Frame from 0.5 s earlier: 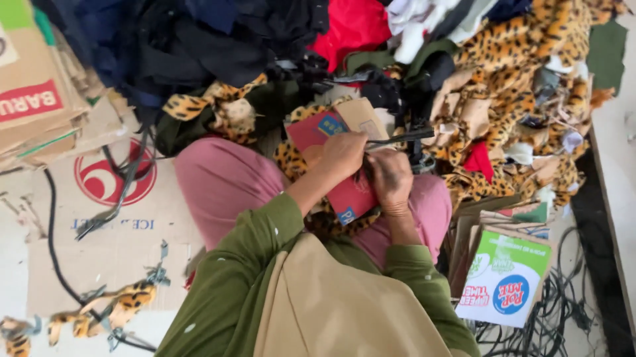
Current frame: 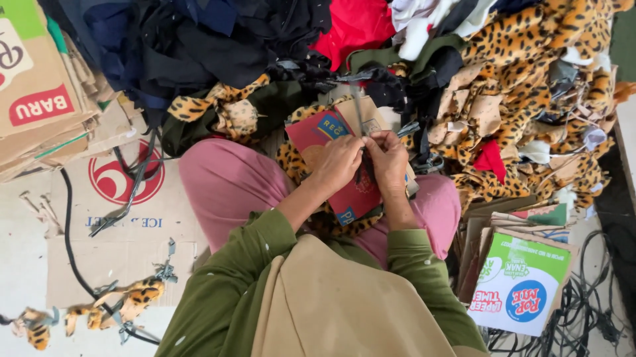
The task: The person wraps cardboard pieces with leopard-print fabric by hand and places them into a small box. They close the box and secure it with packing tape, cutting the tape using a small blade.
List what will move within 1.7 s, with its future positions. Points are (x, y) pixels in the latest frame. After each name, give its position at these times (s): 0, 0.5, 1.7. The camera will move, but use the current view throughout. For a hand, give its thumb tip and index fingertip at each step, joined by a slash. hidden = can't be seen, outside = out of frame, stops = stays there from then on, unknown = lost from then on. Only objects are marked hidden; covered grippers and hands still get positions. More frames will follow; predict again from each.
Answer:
dark grey fabric strip: (361, 131) (357, 140) (366, 142)
right hand: (364, 140)/(371, 136) (356, 156)/(358, 152) (371, 144)/(372, 137)

